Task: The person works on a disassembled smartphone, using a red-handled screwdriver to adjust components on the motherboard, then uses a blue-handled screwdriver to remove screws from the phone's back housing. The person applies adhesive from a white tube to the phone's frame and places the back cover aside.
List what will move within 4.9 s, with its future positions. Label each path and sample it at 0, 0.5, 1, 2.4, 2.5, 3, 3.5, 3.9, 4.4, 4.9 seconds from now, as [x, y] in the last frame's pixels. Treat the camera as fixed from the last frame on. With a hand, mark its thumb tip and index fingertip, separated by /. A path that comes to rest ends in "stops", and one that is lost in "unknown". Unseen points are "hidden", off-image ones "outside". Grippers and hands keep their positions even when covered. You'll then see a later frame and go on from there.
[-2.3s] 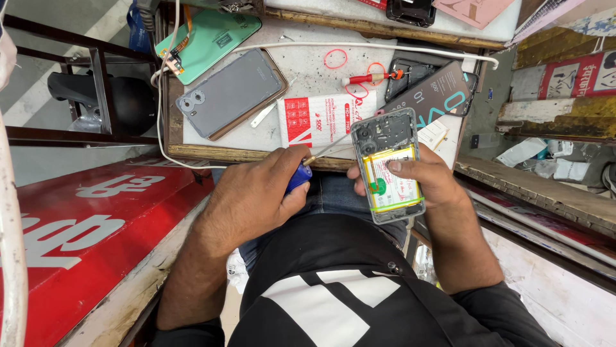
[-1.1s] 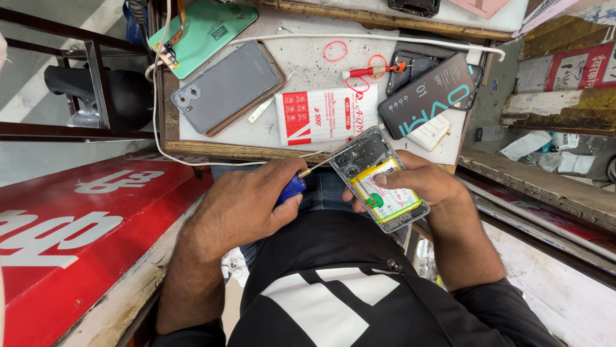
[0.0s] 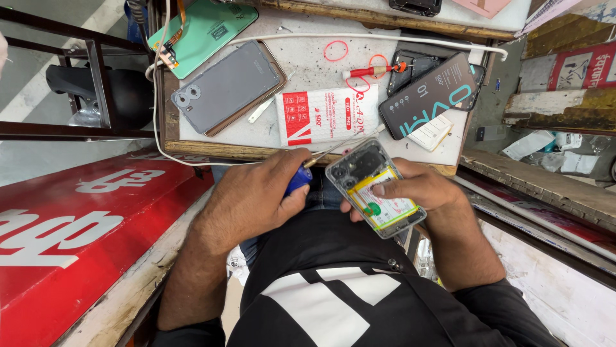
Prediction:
disassembled smartphone with exposed battery: [375, 188] [355, 158] [314, 117] [324, 119] [324, 119] [324, 119] [324, 119] [324, 119] [319, 115] [364, 144]
blue-handled screwdriver: [297, 179] [271, 173] [264, 185] [317, 215] [322, 220] [337, 246] [270, 179] [262, 146] [299, 169] [274, 178]
left hand: [304, 193]/[305, 153] [284, 181]/[276, 144] [276, 190]/[267, 155] [328, 232]/[335, 202] [329, 236]/[335, 204] [340, 264]/[342, 229] [284, 184]/[267, 148] [277, 145]/[264, 125] [308, 162]/[311, 147] [288, 196]/[290, 157]
right hand: [379, 191]/[350, 185] [349, 160]/[332, 139] [315, 119]/[318, 90] [479, 165]/[466, 161] [424, 190]/[409, 175] [416, 216]/[413, 213] [444, 186]/[448, 177] [379, 166]/[381, 160] [328, 143]/[327, 85] [365, 140]/[376, 75]

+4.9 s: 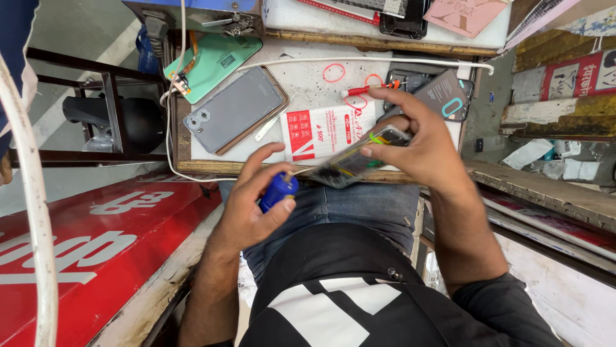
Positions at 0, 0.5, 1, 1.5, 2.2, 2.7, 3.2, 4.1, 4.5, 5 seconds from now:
disassembled smartphone with exposed battery: [364, 156] [375, 154] [379, 152] [379, 158] [379, 157] [380, 157] [378, 160] [380, 154] [384, 152] [390, 147]
blue-handled screwdriver: [279, 190] [317, 195] [319, 197] [321, 193] [326, 196] [327, 198] [327, 200] [315, 204] [316, 207] [313, 210]
left hand: [293, 206]/[294, 170] [326, 203]/[335, 175] [331, 203]/[321, 166] [331, 200]/[318, 163] [338, 203]/[321, 166] [339, 205]/[323, 168] [339, 207]/[323, 170] [328, 211]/[312, 176] [328, 215]/[313, 180] [326, 217]/[312, 184]
right hand: [363, 152]/[371, 92] [417, 116]/[397, 83] [440, 125]/[389, 92] [434, 127]/[382, 101] [434, 132]/[384, 106] [436, 135]/[387, 105] [432, 140]/[385, 110] [440, 128]/[389, 103] [444, 124]/[393, 99] [454, 128]/[410, 94]

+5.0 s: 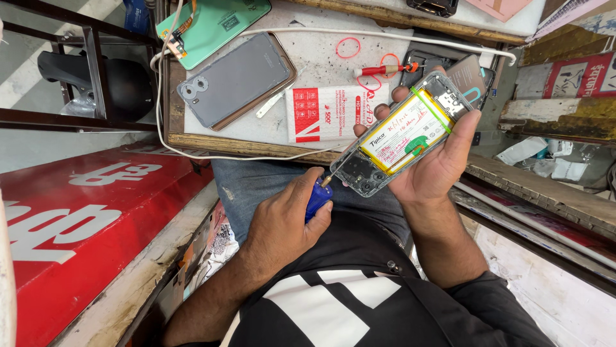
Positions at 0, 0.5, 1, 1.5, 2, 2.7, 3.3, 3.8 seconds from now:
right hand: [482, 118]/[436, 76] [488, 114]/[440, 74] [473, 112]/[413, 79] [471, 112]/[410, 84] [472, 111]/[409, 84] [475, 116]/[411, 86] [468, 119]/[407, 85] [466, 120]/[413, 90]

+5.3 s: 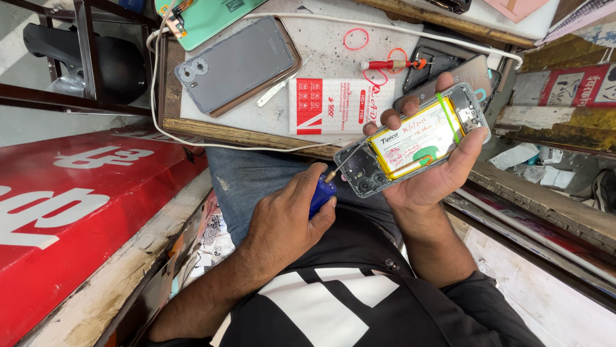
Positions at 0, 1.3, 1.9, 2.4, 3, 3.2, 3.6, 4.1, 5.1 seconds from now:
disassembled smartphone with exposed battery: [412, 140] [444, 138] [436, 139] [437, 139] [440, 137] [439, 138] [437, 138] [430, 140] [364, 115]
blue-handled screwdriver: [321, 194] [308, 203] [314, 199] [316, 198] [317, 197] [315, 197] [316, 197] [318, 196] [274, 178]
left hand: [334, 202]/[319, 165] [321, 207]/[308, 171] [324, 207]/[312, 171] [324, 205]/[313, 170] [325, 204]/[314, 169] [324, 205]/[312, 169] [325, 204]/[312, 168] [327, 203]/[315, 167] [289, 181]/[275, 145]
right hand: [488, 130]/[439, 91] [530, 137]/[484, 87] [523, 130]/[469, 92] [523, 131]/[470, 92] [525, 132]/[474, 91] [524, 130]/[472, 91] [520, 131]/[467, 94] [515, 130]/[458, 93] [396, 114]/[390, 91]

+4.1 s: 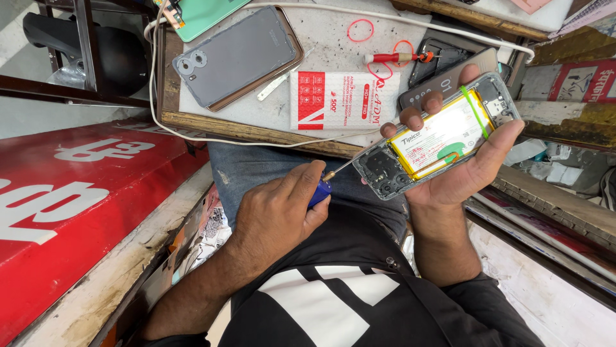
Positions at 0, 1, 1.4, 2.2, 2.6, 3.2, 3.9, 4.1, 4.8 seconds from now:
disassembled smartphone with exposed battery: [436, 136] [367, 110] [333, 101] [333, 101] [333, 101] [333, 101] [333, 101] [326, 104] [359, 95]
blue-handled screwdriver: [319, 193] [273, 174] [284, 174] [336, 212] [307, 226] [315, 236] [259, 185] [245, 183] [245, 177]
left hand: [328, 200]/[315, 163] [289, 177]/[275, 140] [299, 180]/[289, 142] [350, 230]/[357, 195] [321, 248]/[331, 220] [322, 259]/[329, 226] [276, 194]/[274, 160] [263, 189]/[261, 155] [264, 186]/[260, 145]
right hand: [525, 126]/[466, 87] [400, 109]/[394, 85] [383, 123]/[390, 84] [406, 167]/[393, 168] [379, 209]/[372, 196] [402, 206]/[403, 198] [359, 151]/[342, 126] [330, 130]/[311, 80] [366, 97]/[358, 74]

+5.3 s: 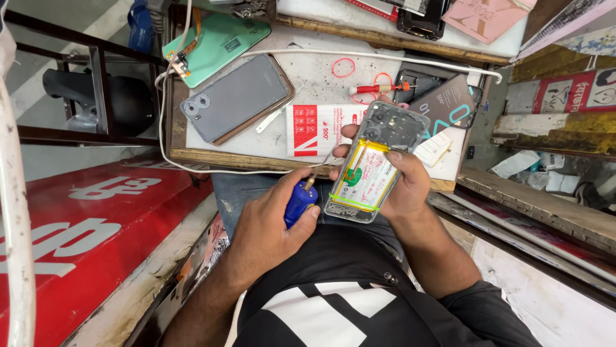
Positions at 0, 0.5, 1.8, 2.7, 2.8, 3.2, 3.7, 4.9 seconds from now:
disassembled smartphone with exposed battery: [375, 162] [377, 166] [364, 206] [359, 208] stops
blue-handled screwdriver: [300, 201] [310, 206] [276, 200] [279, 199] stops
left hand: [316, 211]/[306, 168] [323, 215]/[312, 169] [281, 212]/[281, 168] [286, 210]/[282, 168] [286, 209]/[281, 168] [283, 208]/[279, 168] [281, 208]/[278, 169] [286, 211]/[282, 171]
right hand: [394, 154]/[380, 99] [391, 168]/[400, 99] [387, 177]/[351, 158] [377, 174]/[345, 162] [377, 174]/[345, 162] [379, 169]/[346, 159] [381, 166]/[338, 160] [381, 167]/[335, 163]

